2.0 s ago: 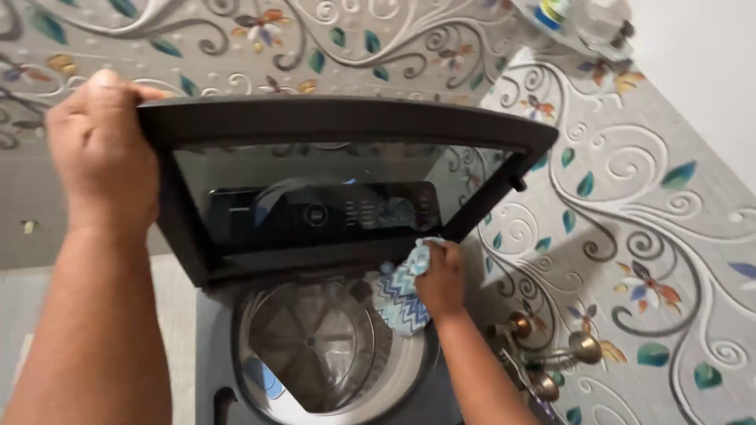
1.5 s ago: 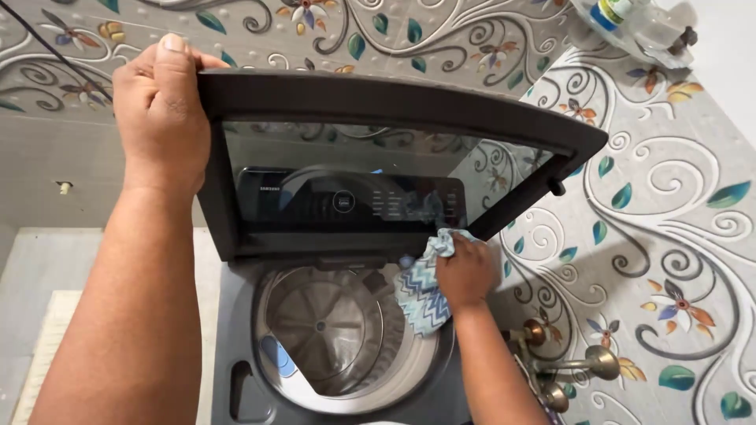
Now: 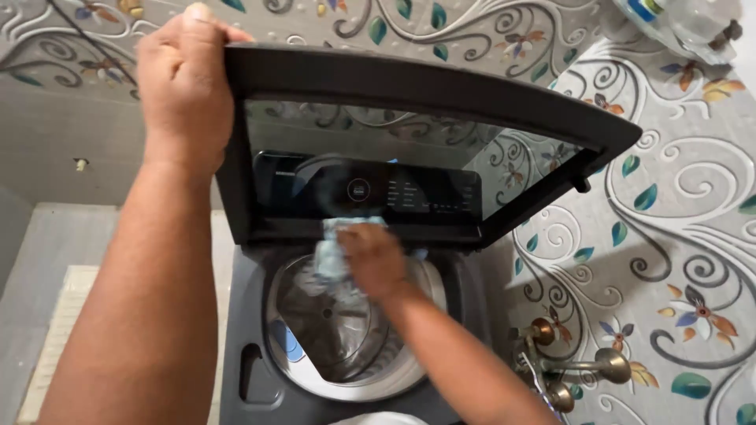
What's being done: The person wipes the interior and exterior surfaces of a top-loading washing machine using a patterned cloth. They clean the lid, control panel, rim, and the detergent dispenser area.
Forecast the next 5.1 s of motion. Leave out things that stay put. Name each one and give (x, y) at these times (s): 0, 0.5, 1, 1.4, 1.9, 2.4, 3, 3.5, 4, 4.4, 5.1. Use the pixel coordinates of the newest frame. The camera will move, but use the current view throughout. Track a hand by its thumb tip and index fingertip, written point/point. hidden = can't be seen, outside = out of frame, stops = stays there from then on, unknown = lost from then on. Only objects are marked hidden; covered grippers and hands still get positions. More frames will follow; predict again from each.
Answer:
blue and white zigzag cloth: (335, 250) (419, 269) (332, 270) (306, 261) (432, 270) (418, 269) (346, 254) (328, 265) (419, 294) (412, 320) (382, 334)
left hand: (199, 13)/(241, 49) (199, 13)/(239, 49) (184, 17)/(227, 54) (190, 43)/(222, 53) (214, 51)/(234, 69) (221, 33)/(235, 65) (198, 8)/(213, 66) (189, 10)/(219, 56) (188, 14)/(198, 56) (168, 13)/(206, 33) (380, 331)/(376, 330)
right hand: (350, 253)/(340, 234) (455, 247)/(460, 229) (347, 252)/(345, 235) (314, 250)/(302, 232) (483, 253)/(489, 243) (452, 246)/(459, 246) (345, 253)/(348, 249) (346, 268)/(340, 263) (444, 301)/(439, 292) (460, 307)/(446, 294) (400, 348)/(388, 341)

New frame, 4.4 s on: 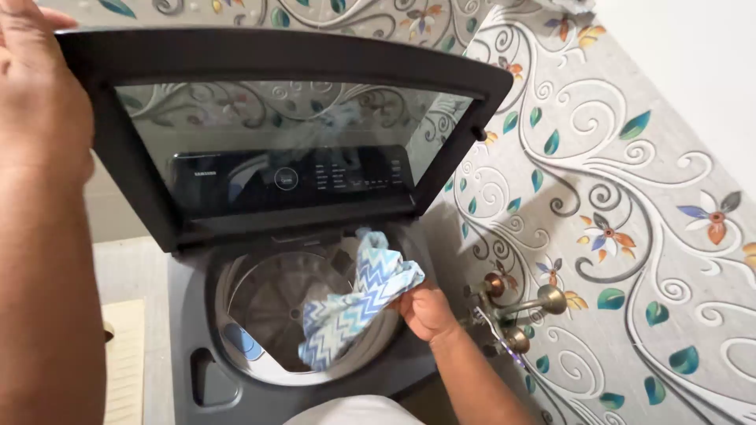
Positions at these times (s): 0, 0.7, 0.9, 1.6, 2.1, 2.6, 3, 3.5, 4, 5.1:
blue and white zigzag cloth: (360, 297) (325, 314) (292, 327) (313, 365) (158, 381) (134, 343) (171, 278) (154, 266) (98, 200) (246, 171)
left hand: (10, 27)/(68, 45) (319, 310)/(316, 310) (212, 317)/(223, 316) (339, 382)/(321, 346) (265, 329)/(244, 308) (197, 328)/(181, 305) (223, 267)/(222, 257) (205, 234)/(201, 228) (162, 174)/(161, 163) (252, 151)/(235, 144)
right hand: (404, 277)/(389, 268) (348, 325)/(334, 320) (369, 314)/(351, 304) (305, 342)/(295, 319) (455, 186)/(440, 176) (421, 209)/(423, 204) (428, 208)/(424, 204) (424, 208)/(418, 217) (424, 210)/(421, 207) (424, 211)/(419, 209)

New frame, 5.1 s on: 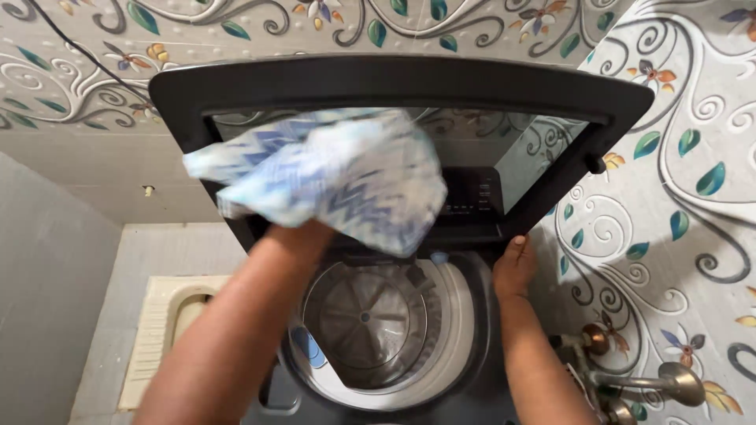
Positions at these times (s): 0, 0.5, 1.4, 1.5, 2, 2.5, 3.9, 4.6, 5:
blue and white zigzag cloth: (331, 175) (219, 136) (164, 148) (152, 188) (226, 270) (165, 171) (386, 49) (436, 56) (460, 60)
left hand: (340, 155)/(324, 145) (291, 129)/(272, 117) (219, 158)/(191, 144) (226, 182)/(200, 167) (258, 247)/(248, 246) (212, 150)/(198, 141) (517, 86)/(505, 52) unknown

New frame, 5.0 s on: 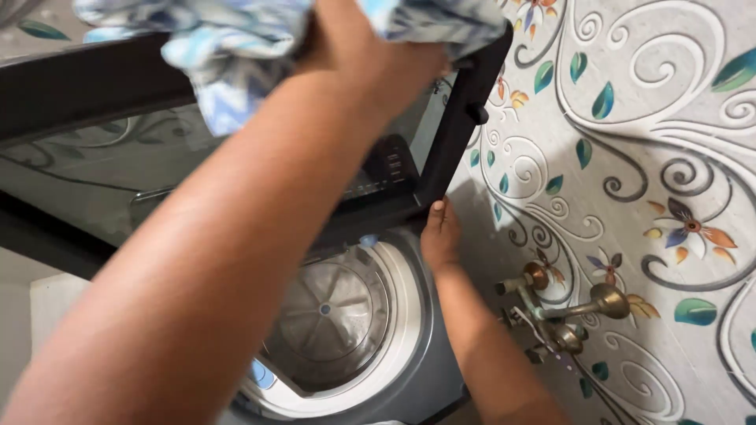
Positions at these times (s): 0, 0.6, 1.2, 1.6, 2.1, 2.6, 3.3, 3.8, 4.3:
blue and white zigzag cloth: (266, 41) outside outside outside (225, 178) (398, 124) (385, 206) (358, 240) (235, 309)
left hand: (442, 55)/(425, 17) (14, 151)/outside (34, 244)/(12, 241) (58, 234)/(42, 224) (300, 164)/(285, 148) (472, 128)/(456, 121) (442, 191)/(434, 189) (431, 209)/(420, 210) (286, 280)/(282, 281)
right hand: (438, 200)/(431, 191) (430, 205)/(431, 194) (430, 203)/(429, 194) stops

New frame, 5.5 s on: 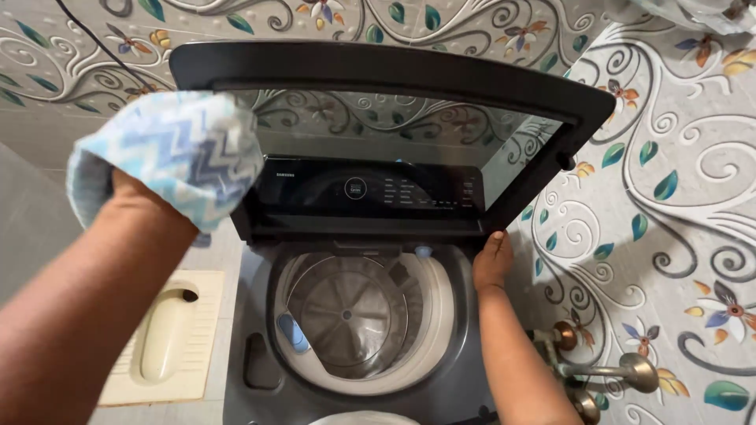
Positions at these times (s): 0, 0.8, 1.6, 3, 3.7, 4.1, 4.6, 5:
blue and white zigzag cloth: (171, 156) (224, 71) (454, 81) (225, 134) (266, 236) (255, 251) (245, 288) (245, 329)
left hand: (219, 138)/(208, 146) (335, 58)/(311, 52) (580, 98)/(579, 98) (219, 49)/(210, 84) (239, 204)/(243, 202) (252, 234)/(253, 237) (261, 298)/(254, 308) (261, 331)/(252, 340)
right hand: (499, 231)/(491, 232) (500, 236)/(495, 232) (494, 234)/(489, 228) (504, 234)/(506, 231) (509, 226)/(510, 223) (508, 223)/(506, 225) stops

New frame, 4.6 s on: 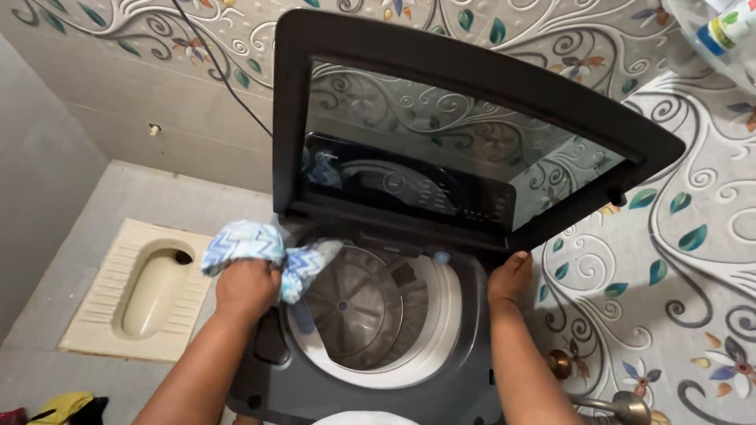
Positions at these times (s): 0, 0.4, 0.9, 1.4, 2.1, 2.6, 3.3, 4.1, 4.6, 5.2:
blue and white zigzag cloth: (262, 254) (255, 294) (272, 256) (271, 246) (266, 250) (275, 252) (357, 251) (349, 250) (408, 263) (430, 270)
left hand: (276, 267)/(265, 276) (271, 300)/(259, 307) (302, 271)/(295, 273) (301, 265)/(293, 261) (312, 253)/(308, 245) (316, 265)/(319, 257) (396, 275)/(398, 271) (372, 269)/(377, 256) (431, 278)/(438, 268) (472, 283)/(475, 277)

